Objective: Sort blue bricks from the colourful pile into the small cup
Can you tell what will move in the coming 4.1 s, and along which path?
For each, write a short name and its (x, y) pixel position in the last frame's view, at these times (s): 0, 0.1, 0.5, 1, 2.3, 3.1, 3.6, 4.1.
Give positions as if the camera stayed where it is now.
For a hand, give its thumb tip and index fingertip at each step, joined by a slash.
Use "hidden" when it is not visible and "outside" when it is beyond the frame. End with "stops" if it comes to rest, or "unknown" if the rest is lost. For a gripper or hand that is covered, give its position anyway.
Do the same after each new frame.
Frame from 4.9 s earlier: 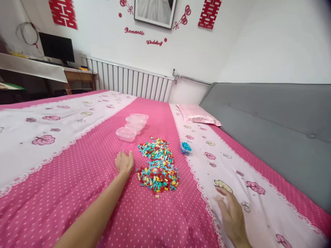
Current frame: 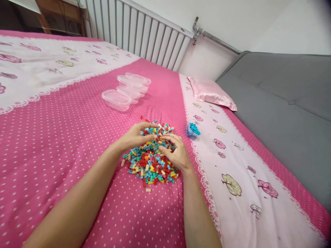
left hand: (159, 135)/(161, 128) (160, 143)/(163, 134) (155, 147)/(163, 140) (152, 143)/(157, 139) (164, 141)/(159, 145) (149, 131)/(153, 132) (148, 133)/(153, 134) (149, 134)/(153, 134)
right hand: (161, 146)/(162, 138) (162, 148)/(161, 140) (166, 147)/(160, 143) (167, 146)/(167, 145) (181, 137)/(183, 139) (168, 140)/(163, 135) (168, 141)/(163, 138) (167, 142)/(165, 141)

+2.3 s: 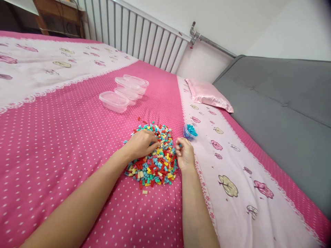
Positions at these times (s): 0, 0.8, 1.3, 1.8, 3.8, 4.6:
left hand: (161, 143)/(156, 147) (146, 133)/(151, 134) (146, 135)/(150, 135) (146, 136)/(151, 136) (149, 145)/(153, 146) (161, 142)/(163, 140)
right hand: (178, 139)/(180, 141) (165, 142)/(160, 137) (165, 143)/(161, 140) (165, 144)/(162, 142) (179, 134)/(177, 131) (169, 135)/(162, 144)

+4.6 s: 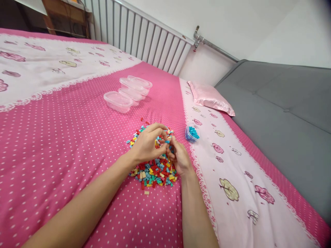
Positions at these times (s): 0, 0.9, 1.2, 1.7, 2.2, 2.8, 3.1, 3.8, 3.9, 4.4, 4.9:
pile of colourful bricks: (155, 163) (155, 163) (155, 163) (155, 163) (155, 163) (155, 163) (155, 163) (155, 163) (155, 163) (155, 163) (162, 155)
handful of blue bricks: (171, 148) hidden hidden hidden hidden hidden hidden (189, 147) (194, 150) hidden hidden
left hand: (165, 143)/(166, 141) (141, 133)/(140, 133) (132, 134)/(132, 136) (138, 139)/(136, 143) (151, 150)/(150, 148) (146, 150)/(149, 149) (152, 144)/(155, 144) (154, 136)/(150, 128) (143, 141)/(136, 131) (140, 163)/(141, 142) (147, 161)/(151, 145)
right hand: (173, 136)/(165, 145) (159, 159)/(157, 155) (152, 169)/(148, 159) (160, 149)/(160, 143) (170, 142)/(174, 137) (178, 140)/(178, 137) (179, 136)/(174, 139) (187, 138)/(185, 136) (192, 140)/(189, 137) (185, 152)/(181, 153) (187, 152)/(183, 154)

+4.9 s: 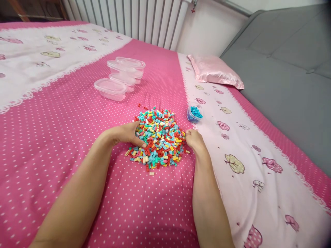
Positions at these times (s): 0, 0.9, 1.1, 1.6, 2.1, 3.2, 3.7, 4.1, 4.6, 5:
handful of blue bricks: hidden hidden hidden hidden (186, 134) (191, 127) (200, 128) (201, 111) hidden hidden
left hand: (146, 146)/(149, 130) (165, 142)/(160, 120) (164, 139)/(160, 115) (162, 131)/(160, 112) (152, 119)/(150, 117) (152, 120)/(150, 119) (150, 119)/(148, 118) (148, 118)/(146, 116) (147, 100)/(157, 129) (150, 106)/(145, 142)
right hand: (188, 133)/(185, 135) (174, 128)/(167, 125) (173, 125)/(166, 121) (180, 120)/(174, 116) (171, 136)/(173, 135) (189, 121)/(189, 125) (209, 120)/(207, 120) (222, 94)/(209, 96) (184, 99)/(164, 126) (191, 109)/(168, 142)

